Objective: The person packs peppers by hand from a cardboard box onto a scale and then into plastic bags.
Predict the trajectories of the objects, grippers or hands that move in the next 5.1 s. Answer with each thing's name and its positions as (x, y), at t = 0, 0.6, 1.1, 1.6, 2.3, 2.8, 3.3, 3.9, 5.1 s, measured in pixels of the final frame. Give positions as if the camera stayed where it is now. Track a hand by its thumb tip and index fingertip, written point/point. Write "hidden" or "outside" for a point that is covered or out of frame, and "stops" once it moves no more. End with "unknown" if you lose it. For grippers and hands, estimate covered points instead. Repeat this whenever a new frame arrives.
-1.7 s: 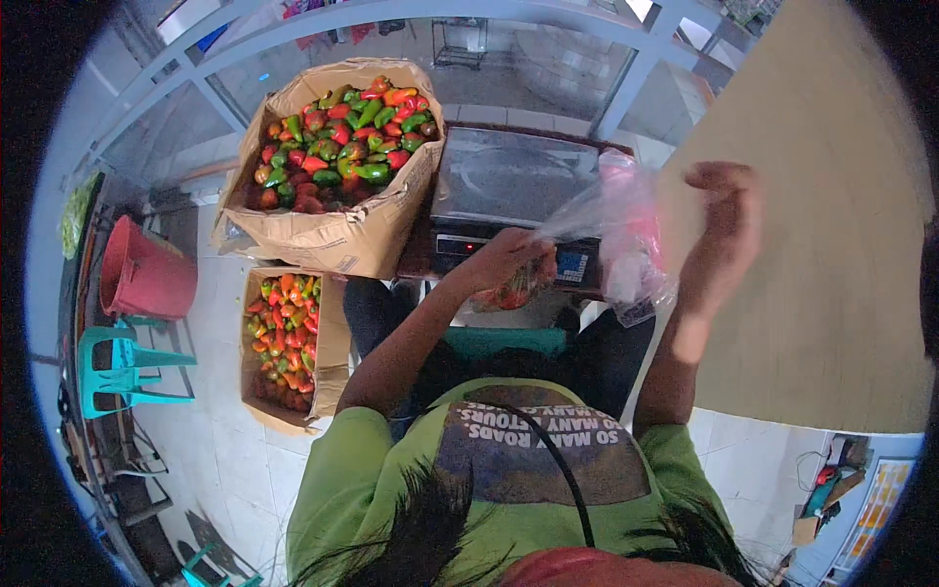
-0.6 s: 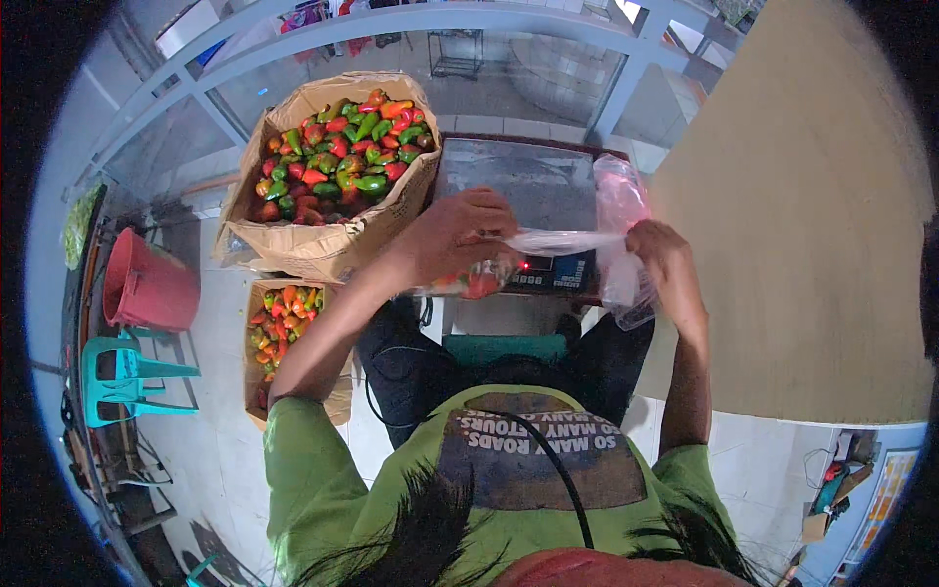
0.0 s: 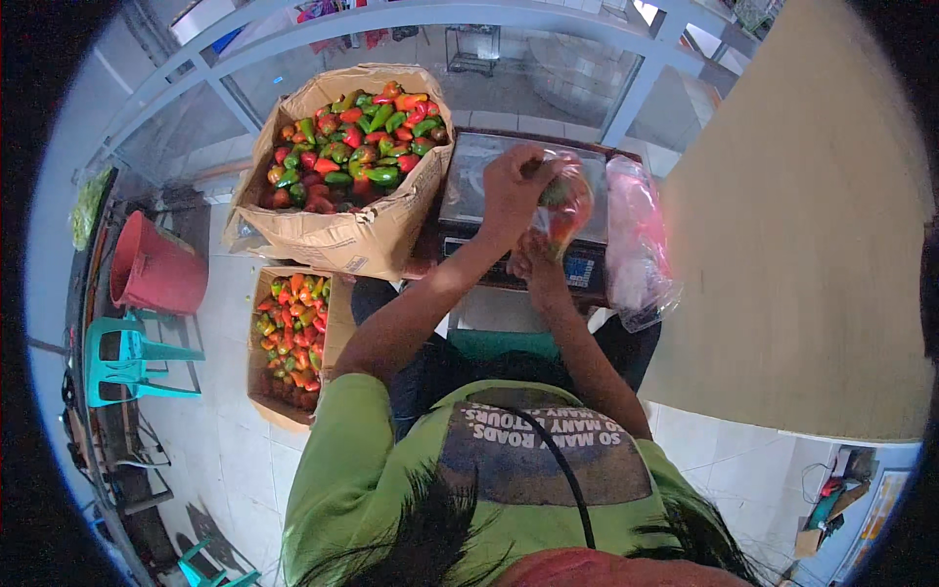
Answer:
clear plastic bag of peppers: (563, 201) (535, 240) (594, 263) (568, 234) (569, 249) (605, 290) (589, 189) (608, 289) (591, 270)
left hand: (559, 165)/(548, 163) (551, 211)/(543, 200) (604, 207)/(596, 194) (582, 191)/(574, 179) (571, 209)/(565, 195) (619, 246)/(618, 224) (550, 178)/(542, 174) (608, 236)/(603, 225) (588, 219)/(588, 212)
right hand: (531, 239)/(521, 244) (602, 216)/(599, 211) (614, 197)/(593, 179) (594, 214)/(596, 175) (602, 231)/(605, 240) (614, 203)/(601, 192) (572, 231)/(548, 242) (603, 224)/(585, 219) (579, 250)/(569, 232)

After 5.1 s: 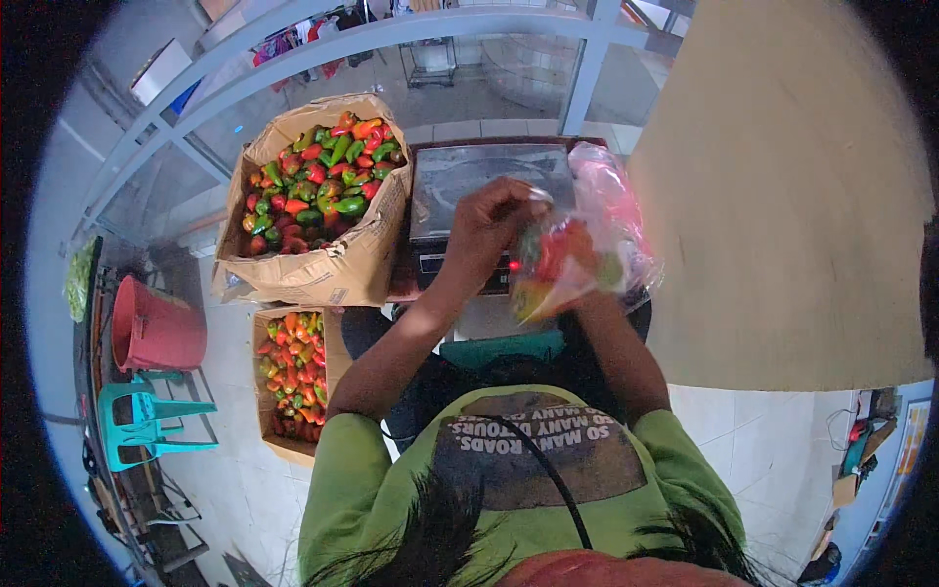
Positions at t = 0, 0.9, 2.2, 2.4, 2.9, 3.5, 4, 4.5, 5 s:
clear plastic bag of peppers: (558, 264) (529, 280) (509, 207) (511, 208) (511, 219) (516, 222) (522, 217) (520, 213) (512, 222)
left hand: (542, 215)/(541, 208) (527, 239)/(524, 226) (500, 207)/(498, 194) (509, 212)/(502, 189) (510, 202)/(508, 186) (516, 195)/(510, 189) (516, 194)/(511, 191) (518, 200)/(514, 193) (512, 190)/(511, 183)
right hand: (543, 247)/(532, 230) (541, 213)/(536, 211) (516, 182)/(520, 182) (514, 190)/(517, 183) (519, 192)/(523, 191) (527, 199)/(528, 197) (530, 195)/(523, 196) (527, 193)/(522, 194) (526, 193)/(523, 186)

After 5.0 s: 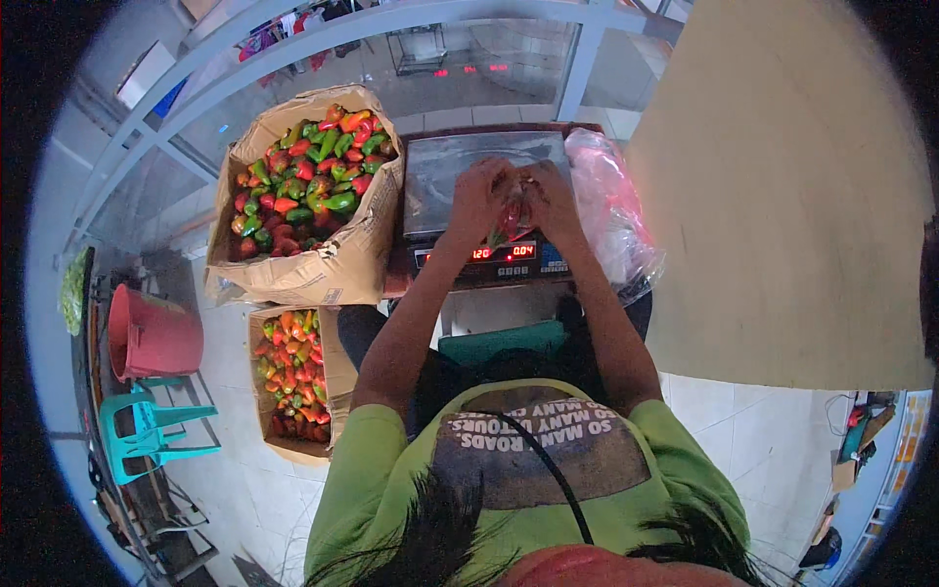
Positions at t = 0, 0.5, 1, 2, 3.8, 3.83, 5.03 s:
clear plastic bag of peppers: (511, 214) (527, 216) (527, 234) (692, 432) hidden hidden hidden
left hand: (510, 181)/(508, 174) (511, 160)/(506, 155) (526, 199)/(512, 196) (439, 219)/(438, 227) (317, 216)/(326, 226) (318, 216)/(326, 227) (320, 223)/(328, 230)
right hand: (524, 184)/(522, 177) (535, 183)/(533, 167) (538, 215)/(541, 197) (732, 424)/(733, 422) (621, 257)/(623, 253) (619, 256)/(624, 252) (658, 223)/(656, 227)

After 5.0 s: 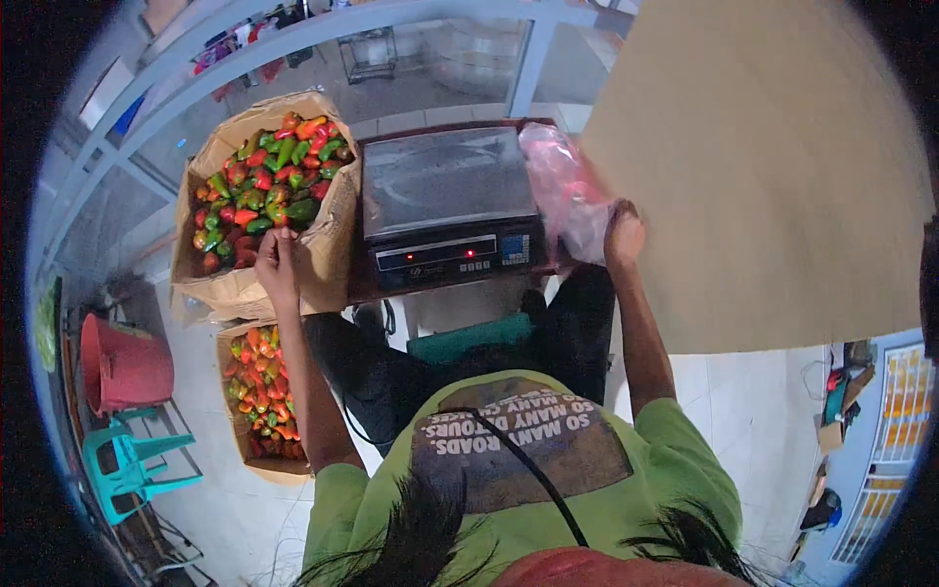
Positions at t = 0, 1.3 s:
empty clear plastic bag: (584, 223) (524, 204)
left hand: (284, 229)/(291, 237) (471, 186)/(470, 179)
right hand: (618, 210)/(617, 214) (539, 166)/(532, 157)

